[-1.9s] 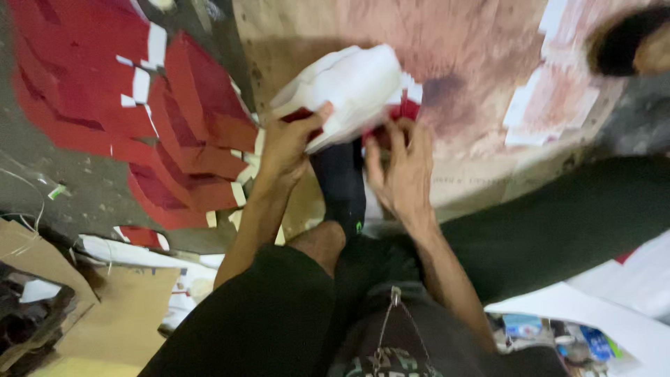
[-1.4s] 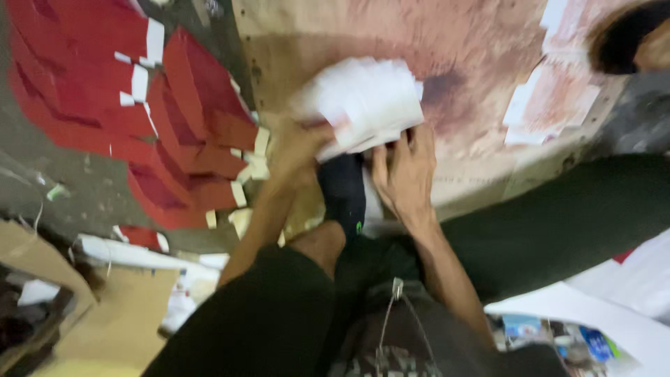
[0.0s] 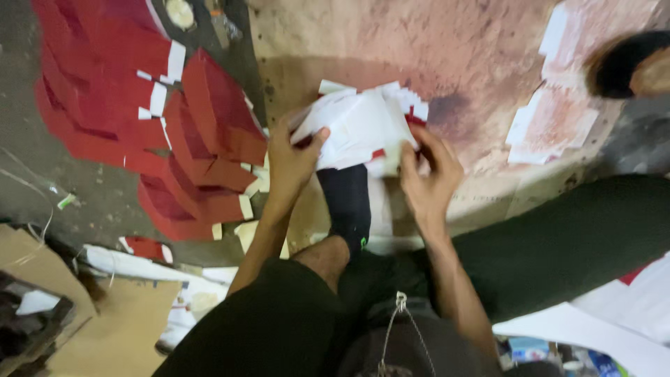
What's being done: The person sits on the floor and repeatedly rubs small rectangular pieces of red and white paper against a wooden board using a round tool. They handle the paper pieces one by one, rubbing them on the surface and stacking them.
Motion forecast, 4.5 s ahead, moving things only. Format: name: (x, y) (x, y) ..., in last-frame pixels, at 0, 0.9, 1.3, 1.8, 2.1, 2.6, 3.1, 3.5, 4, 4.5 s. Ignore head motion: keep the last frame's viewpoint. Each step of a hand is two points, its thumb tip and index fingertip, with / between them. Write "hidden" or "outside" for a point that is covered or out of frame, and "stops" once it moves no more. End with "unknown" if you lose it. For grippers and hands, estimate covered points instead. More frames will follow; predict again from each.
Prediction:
stack of red and white paper pieces: (364, 126) (364, 116) (377, 115) (371, 124) (379, 130) (381, 118) (363, 133) (370, 120) (367, 152) (365, 119)
left hand: (328, 130)/(312, 111) (341, 115)/(333, 107) (347, 146)/(337, 125) (344, 122)/(329, 109) (350, 130)/(340, 113) (355, 112)/(338, 87) (335, 105)/(323, 85) (335, 113)/(321, 100) (326, 159)/(317, 153) (340, 134)/(330, 119)
right hand: (400, 147)/(410, 131) (392, 163)/(403, 145) (387, 154)/(406, 131) (396, 152)/(402, 141) (393, 149)/(406, 129) (391, 146)/(403, 120) (394, 178)/(410, 148) (405, 158)/(413, 139) (399, 152)/(398, 132) (403, 152)/(406, 132)

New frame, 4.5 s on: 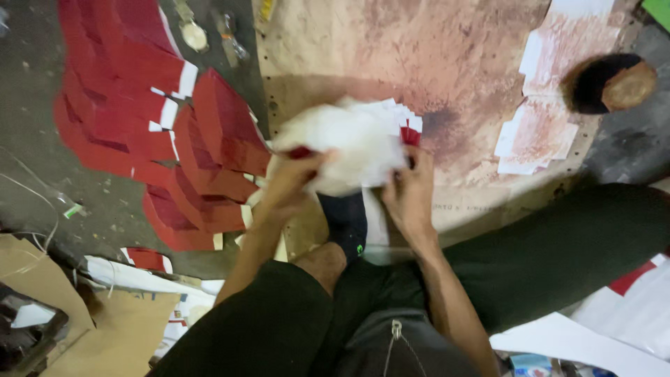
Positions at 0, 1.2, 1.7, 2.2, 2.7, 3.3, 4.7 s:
stack of red and white paper pieces: (356, 143) (376, 153) (376, 140) (372, 146) (365, 148) (374, 145) (366, 145)
left hand: (333, 157)/(324, 144) (350, 150)/(341, 125) (345, 141)/(336, 128) (345, 140)/(333, 127) (344, 140)/(331, 122) (339, 129)/(328, 124) (343, 147)/(326, 148)
right hand: (392, 172)/(394, 155) (381, 184)/(390, 162) (384, 173)/(391, 149) (379, 176)/(387, 160) (375, 176)/(381, 158) (371, 176)/(380, 157) (384, 171)/(413, 141)

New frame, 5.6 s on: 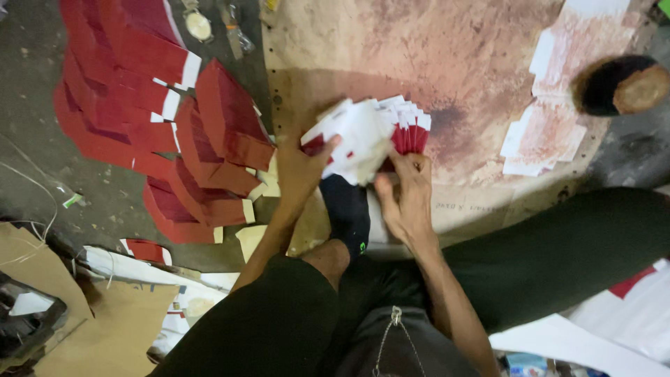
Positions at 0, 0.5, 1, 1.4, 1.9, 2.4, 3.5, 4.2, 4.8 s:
stack of red and white paper pieces: (366, 134) (381, 132) (368, 131) (387, 134) (384, 136) (388, 131) (411, 128) (426, 144) (416, 145)
left hand: (335, 141)/(317, 134) (333, 147)/(329, 132) (356, 131)/(348, 128) (374, 150)/(362, 129) (377, 159)/(380, 130) (381, 158)/(377, 103) (390, 145)/(392, 137) (413, 182)/(418, 122) (416, 176)/(415, 111)
right hand: (373, 175)/(387, 149) (381, 170)/(392, 149) (385, 171)/(396, 153) (392, 166)/(398, 151) (388, 132)/(397, 95) (417, 127)/(453, 101) (408, 143)/(448, 102) (461, 137)/(454, 101) (459, 181)/(457, 108)

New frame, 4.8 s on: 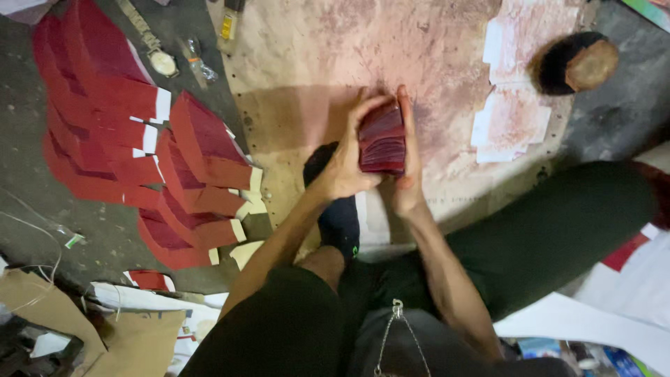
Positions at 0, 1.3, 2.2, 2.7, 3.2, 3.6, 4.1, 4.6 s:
stack of red and white paper pieces: (382, 138) (352, 128) (355, 119) (354, 142) (344, 152) (345, 142) (372, 137) (359, 152)
left hand: (391, 168)/(377, 105) (346, 159)/(343, 115) (340, 128)/(344, 116) (347, 131)/(345, 123) (348, 153)/(344, 138) (346, 163)/(348, 136) (355, 147)/(351, 127) (354, 147)/(361, 125)
right hand: (421, 168)/(416, 96) (322, 203)/(355, 139) (351, 156)/(370, 111) (355, 166)/(379, 128) (362, 157)/(361, 134) (373, 161)/(377, 129) (372, 144)/(391, 107) (369, 141)/(380, 118)

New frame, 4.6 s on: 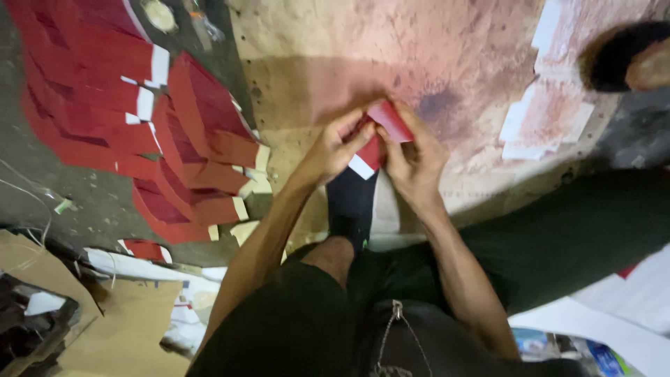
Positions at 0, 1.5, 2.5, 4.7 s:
stack of red and white paper pieces: (379, 134) (400, 76) (458, 40) (460, 35)
round black brush with wooden handle: (632, 58) (632, 58) (632, 58) outside
left hand: (374, 128)/(382, 104) (343, 107)/(369, 71) (438, 40)/(422, 6) (409, 76)/(448, 36)
right hand: (392, 123)/(408, 98) (442, 57)/(477, 8) (421, 74)/(504, 19) outside

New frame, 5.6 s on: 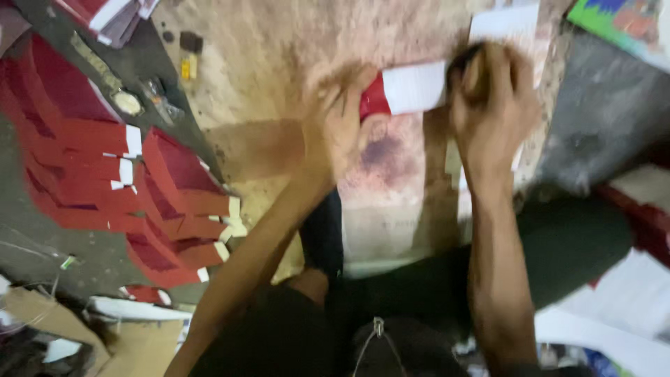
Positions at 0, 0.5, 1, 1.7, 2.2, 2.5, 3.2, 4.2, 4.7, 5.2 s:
stack of red and white paper pieces: (393, 92) (387, 90) (394, 84) (388, 77) (369, 96) (384, 81) (388, 100) (408, 75) (401, 81) (434, 84)
small stack of red and white paper pieces: hidden hidden hidden hidden hidden hidden hidden hidden (253, 29) (288, 18)
round black brush with wooden handle: (476, 73) outside (478, 113) (462, 62) (402, 91) (451, 72) (462, 66) (545, 24) (567, 25) (567, 25)
left hand: (380, 116)/(365, 64) (375, 114)/(366, 60) (377, 114)/(355, 57) (388, 112)/(368, 65) (371, 118)/(362, 66) (361, 113)/(391, 89) (383, 117)/(384, 63) (369, 94)/(375, 66) (334, 38)/outside (403, 106)/(418, 55)
right hand: (449, 72)/(469, 36) outside (423, 105)/(465, 72) (446, 90)/(485, 65) (402, 106)/(436, 76) (436, 79)/(462, 48) (440, 62)/(475, 26) (475, 68)/(561, 8) (385, 118)/(467, 47) (470, 119)/(513, 75)

